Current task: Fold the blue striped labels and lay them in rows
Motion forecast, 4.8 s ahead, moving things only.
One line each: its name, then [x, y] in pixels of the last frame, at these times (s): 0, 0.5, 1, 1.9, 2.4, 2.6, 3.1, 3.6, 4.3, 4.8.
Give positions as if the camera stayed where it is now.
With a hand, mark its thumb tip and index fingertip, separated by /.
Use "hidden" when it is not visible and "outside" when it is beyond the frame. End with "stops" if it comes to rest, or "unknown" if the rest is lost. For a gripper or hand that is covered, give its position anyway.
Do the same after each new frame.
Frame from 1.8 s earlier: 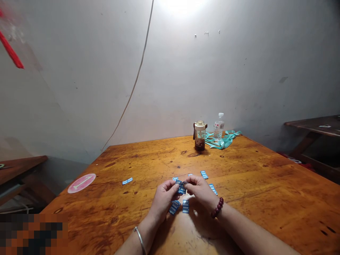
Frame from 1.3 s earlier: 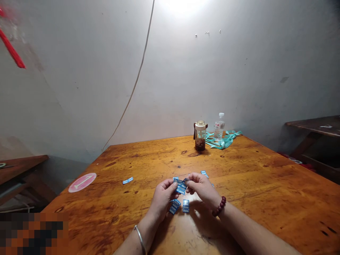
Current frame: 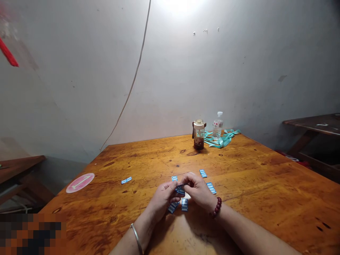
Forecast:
stack of blue striped labels: [180, 189] [180, 188] [180, 187] [180, 188] [177, 189] [177, 189] [181, 182] [179, 183] [194, 182] [197, 194]
left hand: [178, 182]/[183, 188] [179, 183]/[186, 182] [177, 180]/[183, 184] [179, 183]/[186, 191] [176, 183]/[182, 193] [177, 183]/[183, 193] [178, 182]/[183, 183] [180, 183]/[182, 186] [173, 179]/[174, 179] [176, 182]/[178, 181]
right hand: [184, 185]/[184, 187] [180, 188]/[182, 187] [182, 183]/[182, 185] [180, 186]/[180, 188] [182, 184]/[174, 180] [181, 185]/[173, 181] [185, 177]/[183, 183] [183, 179]/[181, 181] [194, 178]/[194, 179] [199, 188]/[197, 190]

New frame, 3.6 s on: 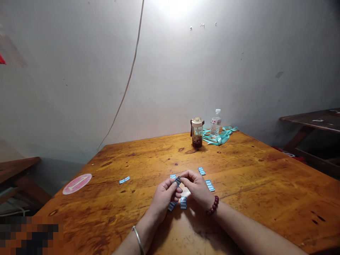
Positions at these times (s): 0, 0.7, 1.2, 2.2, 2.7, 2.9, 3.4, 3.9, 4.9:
stack of blue striped labels: [177, 182] [192, 181] [196, 192] hidden hidden hidden hidden hidden hidden
stack of blue striped labels: [172, 205] [172, 205] [172, 205] [170, 210] [168, 213] [169, 211] [169, 208] [164, 216] [169, 195]
blue striped label: [183, 203] [183, 203] [183, 203] [185, 202] [185, 205] [187, 207] stops
left hand: [178, 182]/[181, 185] [171, 178]/[172, 178] [174, 181]/[176, 180] [171, 206]/[173, 203] [173, 188]/[171, 189] [172, 198]/[172, 199] [168, 215]/[170, 206] [164, 214]/[167, 203] [170, 189]/[168, 189]
right hand: [181, 177]/[179, 180] [193, 177]/[193, 178] [197, 186]/[195, 188] [184, 205]/[182, 201] [186, 202]/[181, 203] [191, 204]/[186, 205] [191, 206]/[186, 205] [191, 206]/[185, 205] [190, 205]/[188, 207]

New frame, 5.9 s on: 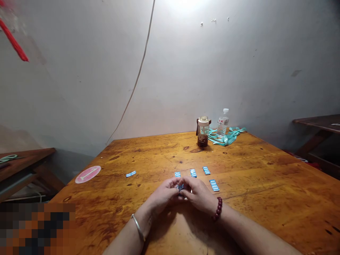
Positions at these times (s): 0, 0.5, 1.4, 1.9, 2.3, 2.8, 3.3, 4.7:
left hand: [187, 192]/[189, 182] [184, 185]/[187, 182] [180, 178]/[188, 176] [181, 179]/[189, 183] [180, 180]/[187, 183] [180, 179]/[185, 182] [180, 180]/[185, 182] [179, 176]/[186, 183]
right hand: [183, 190]/[180, 188] [185, 187]/[185, 189] [182, 181]/[184, 181] [183, 181]/[186, 182] [183, 181]/[184, 183] [186, 180]/[178, 176] [186, 184]/[179, 175] [187, 179]/[187, 182]

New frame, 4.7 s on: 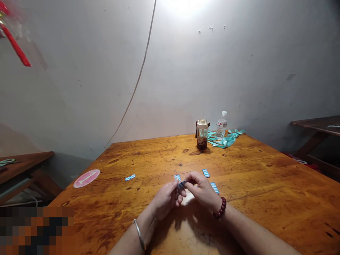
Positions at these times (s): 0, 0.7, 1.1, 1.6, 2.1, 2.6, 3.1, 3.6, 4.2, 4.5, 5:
stack of blue striped labels: [181, 186] [185, 177] [181, 201] [181, 196] stops
left hand: [179, 179]/[186, 186] [179, 179]/[181, 179] [171, 175]/[173, 175] [174, 181]/[176, 184] [183, 203]/[184, 189] [182, 200]/[183, 193] [175, 197]/[176, 196] [176, 192]/[178, 194] [179, 199]/[176, 195] [177, 199]/[175, 196] [177, 198]/[178, 197]
right hand: [187, 182]/[187, 185] [192, 172]/[192, 174] [184, 194]/[181, 195] [189, 180]/[188, 175] [203, 196]/[196, 187] [198, 193]/[194, 183] [185, 198]/[185, 197] [185, 198]/[184, 196] [187, 195]/[185, 193] [186, 199]/[185, 196] [186, 199]/[184, 195]

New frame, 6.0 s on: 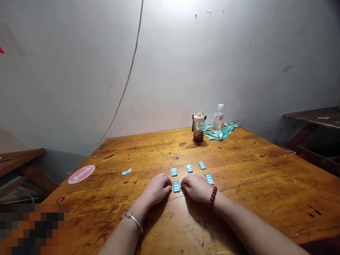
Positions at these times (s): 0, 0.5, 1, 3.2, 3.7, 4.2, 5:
left hand: [170, 186]/[173, 187] [172, 186]/[175, 187] [180, 189]/[181, 182] unknown
right hand: [185, 185]/[183, 189] [184, 184]/[180, 186] [196, 167]/[194, 169] [215, 152]/[212, 154] [214, 151]/[214, 156] [198, 171]/[198, 158] [187, 168]/[183, 161]

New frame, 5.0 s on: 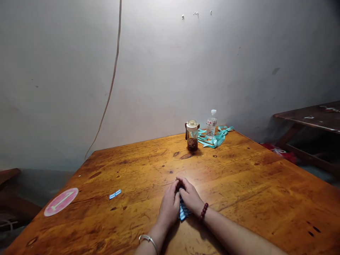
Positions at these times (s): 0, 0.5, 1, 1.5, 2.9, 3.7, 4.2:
left hand: [177, 191]/[179, 179] [180, 199]/[180, 188] [180, 200]/[182, 193] [175, 207]/[174, 202] [172, 192]/[173, 197] [175, 196]/[177, 195] [177, 203]/[182, 204]
right hand: [182, 186]/[177, 178] [188, 198]/[182, 190] [187, 203]/[182, 198] [184, 204]/[180, 196] [186, 197]/[181, 200] [190, 201]/[187, 197] [193, 190]/[192, 191]

